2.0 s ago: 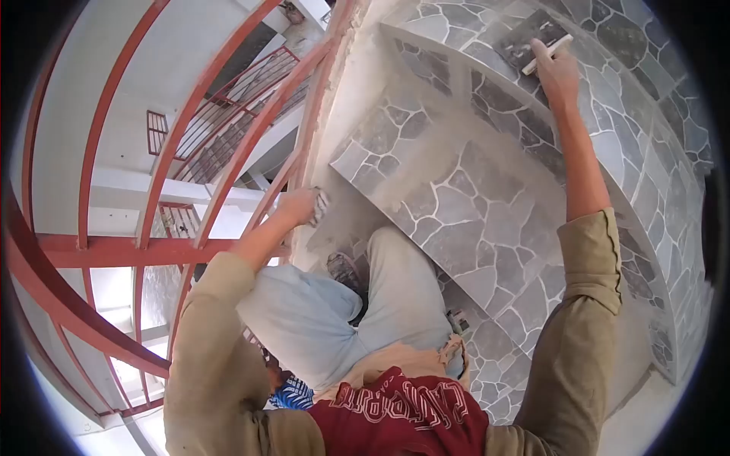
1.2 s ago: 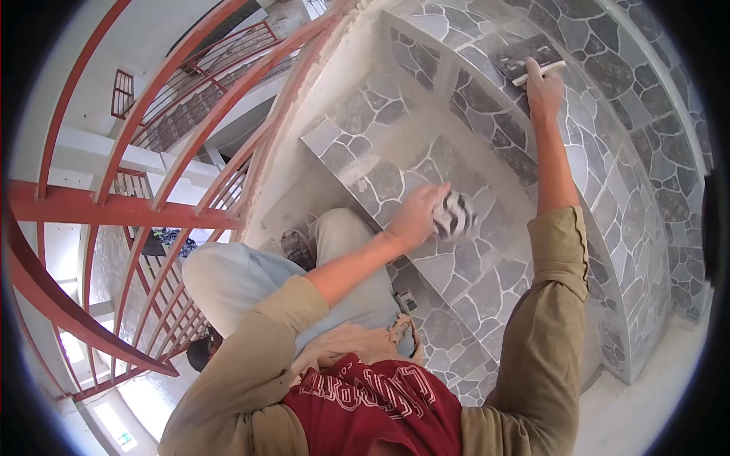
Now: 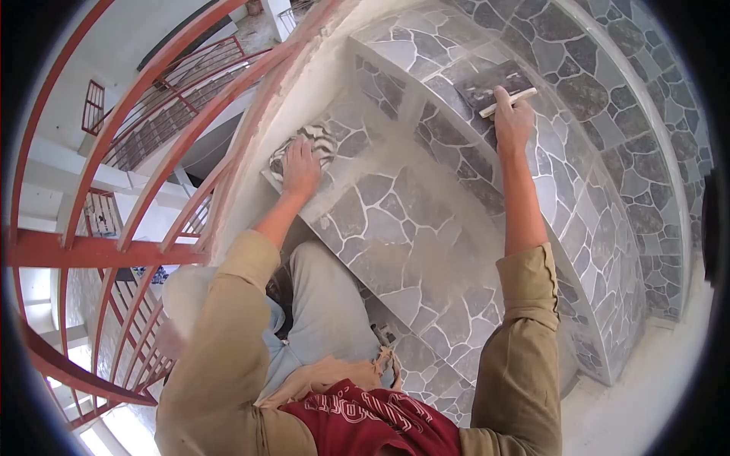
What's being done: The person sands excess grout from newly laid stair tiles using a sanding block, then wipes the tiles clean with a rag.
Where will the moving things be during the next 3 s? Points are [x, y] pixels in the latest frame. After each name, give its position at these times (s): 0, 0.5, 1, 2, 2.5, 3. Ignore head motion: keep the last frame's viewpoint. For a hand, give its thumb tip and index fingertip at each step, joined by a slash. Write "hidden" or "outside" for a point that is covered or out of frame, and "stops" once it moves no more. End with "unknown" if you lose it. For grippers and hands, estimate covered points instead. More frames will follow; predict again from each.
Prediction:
striped rag: [306, 150] [372, 125] [368, 169] [216, 138] [215, 143] [213, 149]
dark sanding block with pale handle: [494, 90] [495, 88] [495, 92] [355, 256] [339, 242] [323, 230]
left hand: [316, 155]/[310, 138] [382, 132]/[379, 125] [362, 178]/[362, 170] [190, 115]/[195, 109] unknown
right hand: [498, 87]/[497, 103] [498, 88]/[498, 103] [494, 89]/[493, 107] [370, 259]/[356, 249] unknown

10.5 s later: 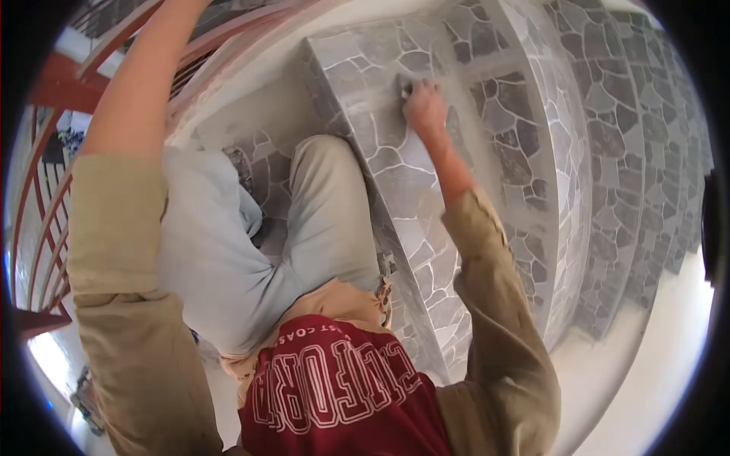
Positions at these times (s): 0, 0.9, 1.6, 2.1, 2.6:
dark sanding block with pale handle: hidden [420, 113] [421, 105] [431, 88] [406, 106]

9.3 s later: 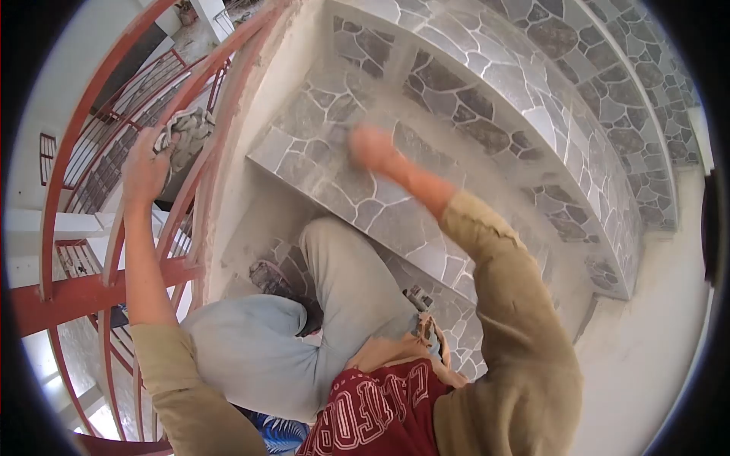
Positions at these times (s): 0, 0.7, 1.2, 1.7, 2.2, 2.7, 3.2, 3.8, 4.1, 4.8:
striped rag: [186, 138] [216, 91] [218, 90] [217, 90] [218, 89] [216, 90] [216, 98] [217, 104] [216, 101] hidden
dark sanding block with pale handle: [350, 139] [349, 134] [311, 150] [368, 102] [378, 107] [375, 148] [386, 130] [383, 132] [376, 130] [372, 133]
left hand: [173, 137]/[163, 128] [207, 88]/[198, 81] [206, 86]/[194, 81] [206, 87]/[193, 80] [204, 88]/[193, 80] [206, 88]/[194, 73] [202, 95]/[198, 81] [201, 96]/[202, 78] [197, 99]/[197, 76] [196, 101]/[196, 82]
right hand: [355, 141]/[358, 142] [351, 146]/[355, 144] [332, 136]/[335, 137] [366, 125]/[368, 126] [391, 112]/[392, 113] [383, 153]/[367, 141] [394, 125]/[381, 116] [394, 123]/[381, 115] [386, 119]/[375, 113] [381, 122]/[368, 116]

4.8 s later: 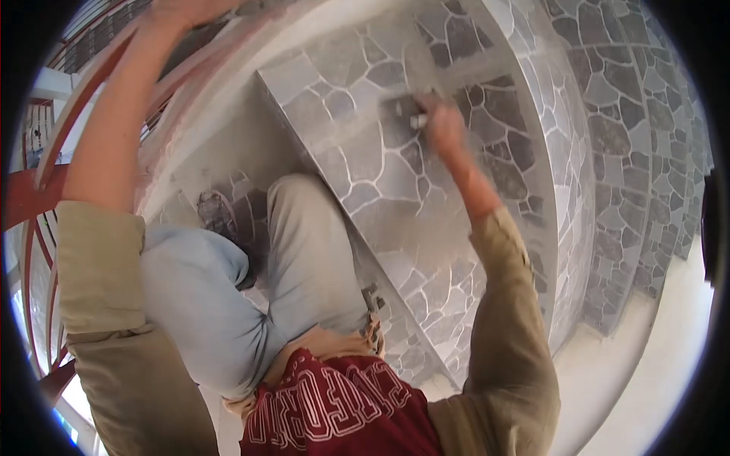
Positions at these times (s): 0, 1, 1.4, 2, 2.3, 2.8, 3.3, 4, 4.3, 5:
dark sanding block with pale handle: [406, 116] [394, 109] [406, 123] [416, 95] [413, 99] [408, 91] [387, 99] [347, 156] [449, 124] [446, 119]
right hand: [422, 111]/[413, 98] [412, 114]/[406, 96] [418, 119]/[413, 104] [423, 110]/[420, 94] [422, 110]/[421, 92] [418, 111]/[418, 93] [404, 115]/[405, 116] [373, 163]/[374, 152] [449, 123]/[457, 122] [437, 111]/[442, 113]

